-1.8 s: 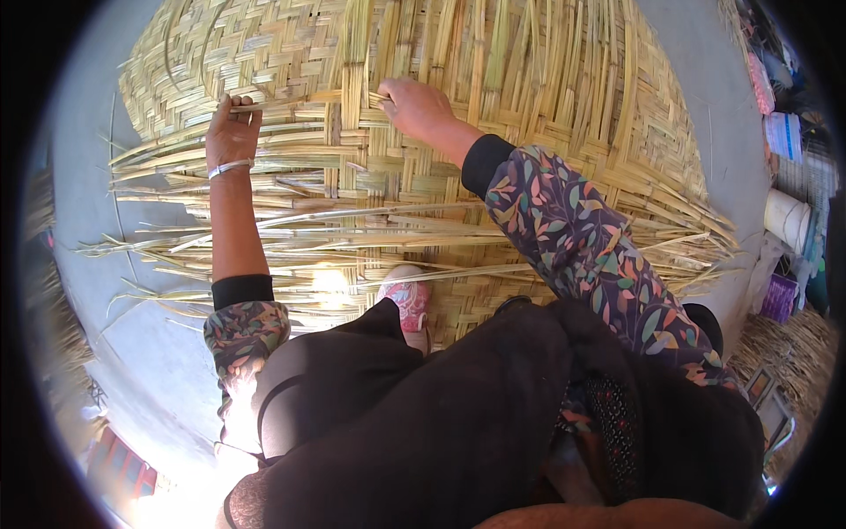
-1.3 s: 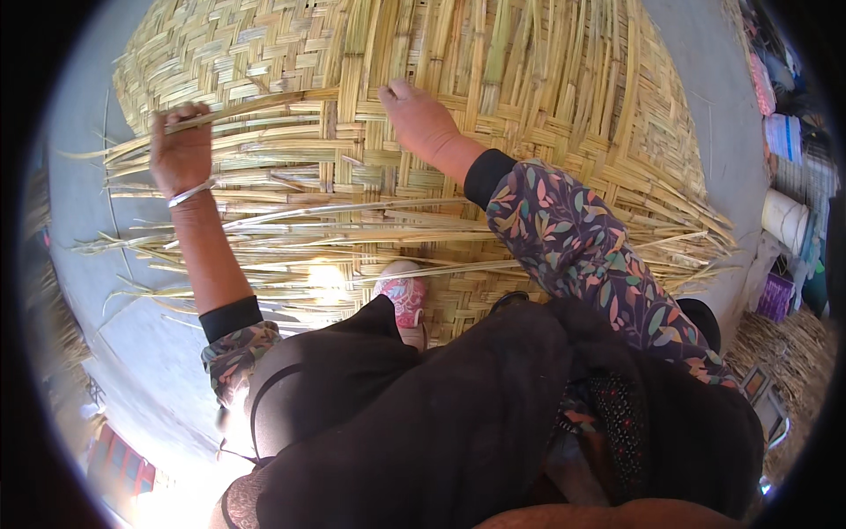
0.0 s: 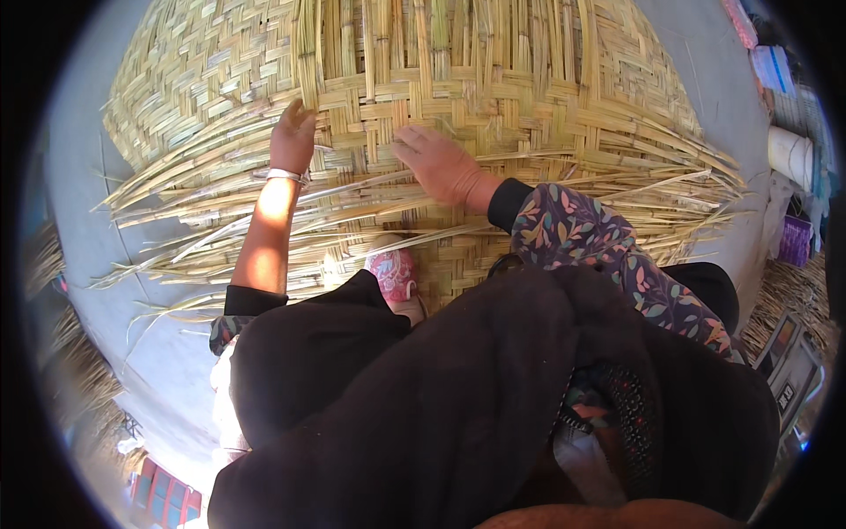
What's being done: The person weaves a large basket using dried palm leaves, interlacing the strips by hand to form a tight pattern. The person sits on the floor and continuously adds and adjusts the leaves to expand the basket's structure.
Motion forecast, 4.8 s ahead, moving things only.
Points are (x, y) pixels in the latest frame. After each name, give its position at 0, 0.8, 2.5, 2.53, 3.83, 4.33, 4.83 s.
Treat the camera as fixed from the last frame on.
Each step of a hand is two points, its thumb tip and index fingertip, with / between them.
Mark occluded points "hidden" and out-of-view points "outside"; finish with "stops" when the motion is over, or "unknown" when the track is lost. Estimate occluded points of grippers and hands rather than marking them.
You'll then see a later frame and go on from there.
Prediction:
flat yellow palm strip: (369, 46) (369, 46) (355, 40) (358, 43) (359, 47) (444, 65) (449, 64)
left hand: (317, 116)/(304, 102) (367, 100)/(350, 99) (359, 114)/(344, 115) (360, 115)/(345, 116) (359, 117)/(343, 115) (349, 116)/(334, 111) (384, 178)/(381, 171)
right hand: (415, 164)/(397, 146) (416, 133)/(406, 125) (351, 41)/(348, 42) (351, 41)/(348, 42) (354, 48)/(348, 51) (420, 30)/(419, 42) (526, 109)/(527, 105)

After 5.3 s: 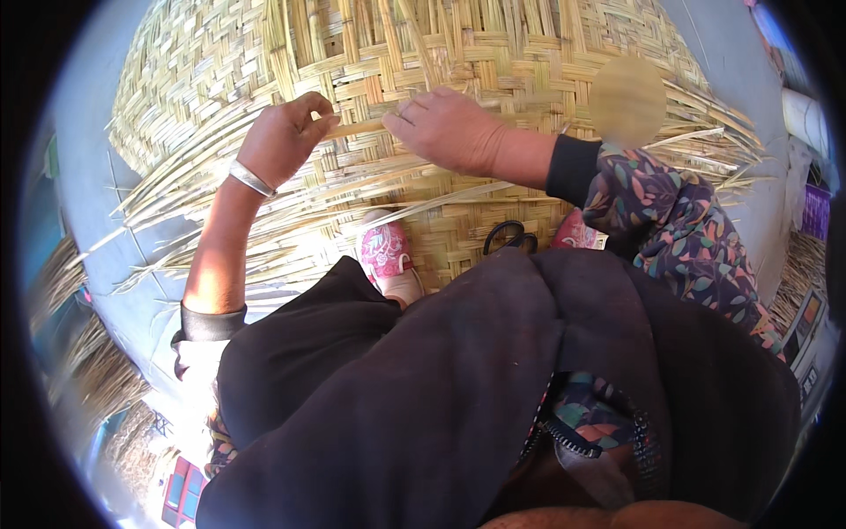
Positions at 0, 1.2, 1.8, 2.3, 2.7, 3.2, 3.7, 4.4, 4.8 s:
flat yellow palm strip: (410, 26) (322, 34) (351, 45) (338, 43) (338, 44) (344, 34) (359, 11) (358, 19) (328, 36)
left hand: (322, 130)/(313, 127) (325, 104)/(357, 109) (355, 109)/(360, 109) (349, 96)/(357, 99) (356, 117)/(368, 120) (362, 123)/(371, 128) (331, 103)/(335, 91) (340, 100)/(337, 89) (341, 99)/(339, 99)
right hand: (401, 141)/(391, 125) (300, 28)/(292, 29) (332, 31)/(336, 24) (318, 55)/(342, 54) (331, 95)/(346, 96) (341, 98)/(357, 95) (338, 51)/(344, 49) (342, 52)/(349, 50) (326, 65)/(336, 57)

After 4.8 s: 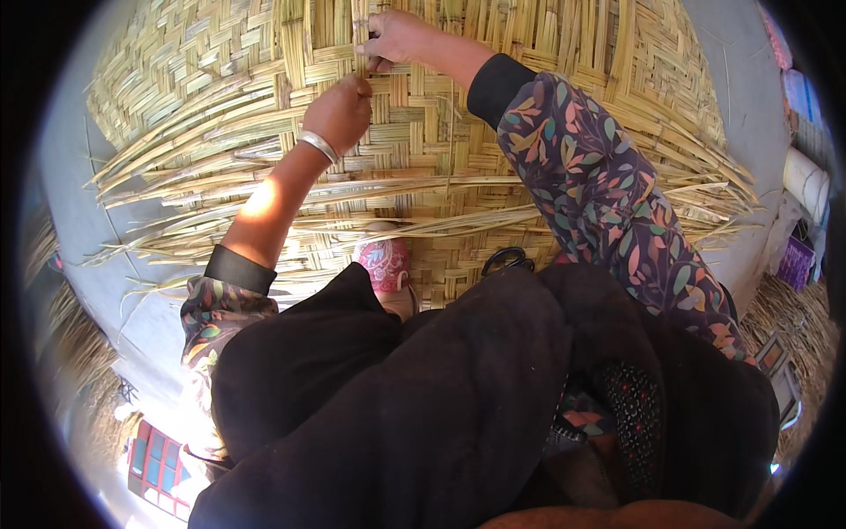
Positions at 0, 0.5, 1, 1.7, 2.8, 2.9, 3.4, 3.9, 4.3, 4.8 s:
flat yellow palm strip: (361, 20) (361, 14) (366, 9) outside hidden hidden hidden hidden hidden hidden
long pale palm strip: (453, 106) (453, 106) (453, 106) (449, 7) hidden hidden (361, 26) outside (442, 4) (415, 28)
left hand: (363, 90)/(360, 88) (344, 10)/(346, 6) (365, 15)/(362, 17) (365, 20)/(354, 1) (202, 144)/(210, 125) (153, 138)/(157, 120) (307, 37)/(341, 26) (193, 61)/(212, 35) (315, 20)/(327, 12) (310, 32)/(323, 18)
right hand: (353, 50)/(364, 42) (356, 56)/(363, 50) (369, 30)/(378, 29) (439, 9)/(466, 12) unknown

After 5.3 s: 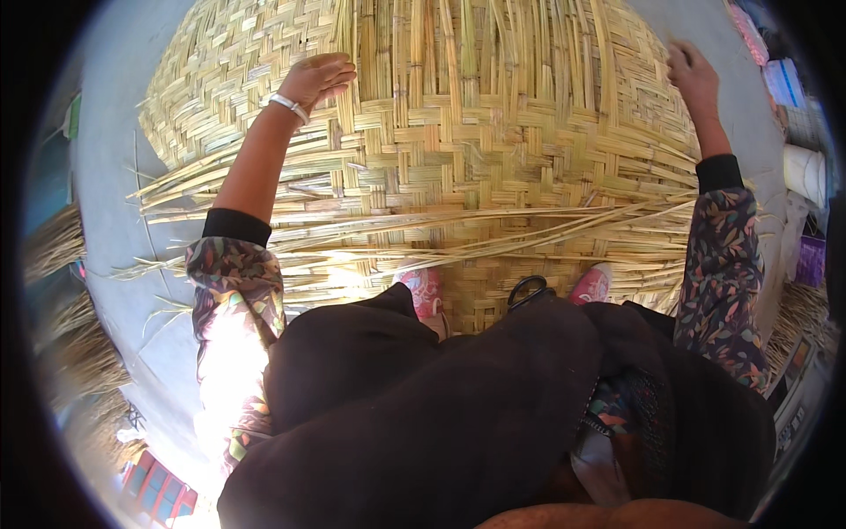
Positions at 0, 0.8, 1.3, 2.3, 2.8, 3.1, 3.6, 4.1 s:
long pale palm strip: (457, 87) (494, 90) (454, 67) (470, 88) (472, 62) (390, 53) (348, 84) (337, 78)
left hand: (343, 64)/(348, 57) (350, 57)/(332, 62) (352, 61)/(351, 63) outside/(399, 1) (311, 5)/(320, 2) (244, 73)/(248, 70) (255, 108)/(261, 108) (253, 98)/(256, 99)
right hand: (670, 48)/(669, 49) (467, 48)/(469, 52) (436, 50)/(440, 52) (429, 31)/(422, 36) (429, 42)/(424, 49) (436, 48)/(442, 57) (456, 66)/(461, 67) (457, 56)/(473, 63)

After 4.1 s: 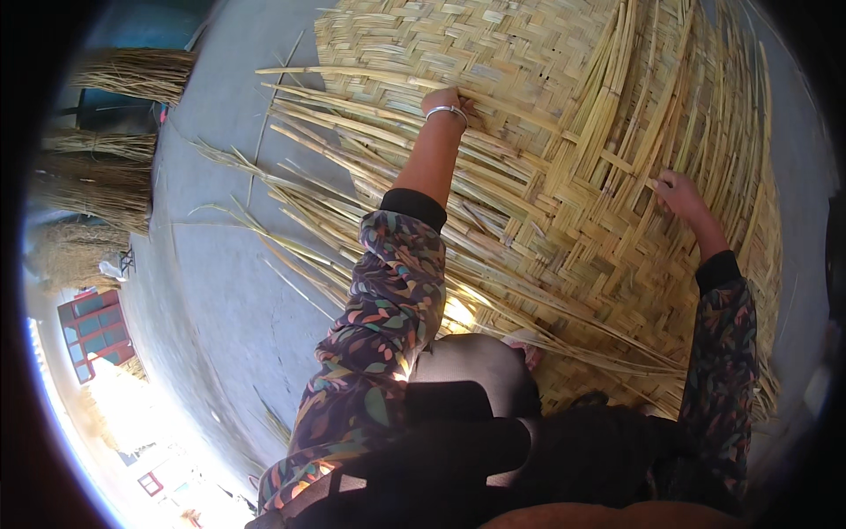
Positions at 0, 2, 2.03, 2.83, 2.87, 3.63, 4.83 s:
long pale palm strip: (549, 127) (603, 179) stops
left hand: (453, 84)/(455, 87) (587, 198)/(594, 165) (586, 199)/(594, 166) (596, 184)/(594, 167) (596, 184)/(594, 167) (551, 131)/(536, 123) (545, 193)/(547, 172)
right hand: (654, 181)/(661, 194) (617, 178)/(628, 191) (616, 179)/(631, 189) (615, 179)/(624, 180) (615, 179)/(624, 179) (618, 194)/(640, 179) (629, 243)/(632, 228)

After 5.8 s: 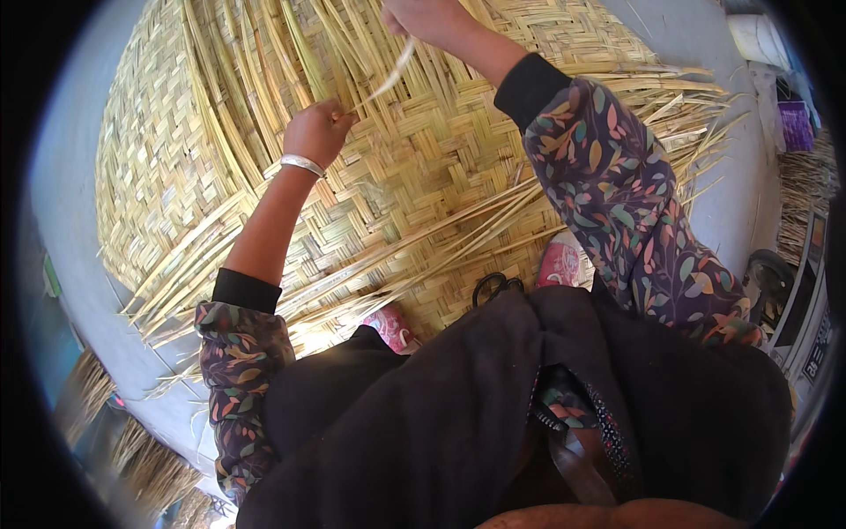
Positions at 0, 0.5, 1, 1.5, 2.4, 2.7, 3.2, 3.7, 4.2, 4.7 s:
long pale palm strip: (364, 102) (315, 145) (309, 138) (315, 139) (308, 138) (354, 67) (354, 69) (385, 98) (391, 102) (396, 97)
left hand: (354, 119)/(340, 121) (310, 106)/(308, 103) (321, 78)/(327, 78) (324, 96)/(327, 89) (318, 85)/(348, 80) (314, 112)/(318, 93) (377, 97)/(310, 89) (365, 108)/(303, 94) (385, 131)/(365, 105) (377, 106)/(365, 85)
right hand: outside (379, 54)/(393, 45) (377, 37)/(377, 37) (385, 25)/(375, 28) (335, 17)/(327, 29) (402, 2)/(391, 5) (394, 9)/(383, 11) (443, 63)/(440, 64) (445, 72)/(443, 74) (564, 21)/(569, 36)

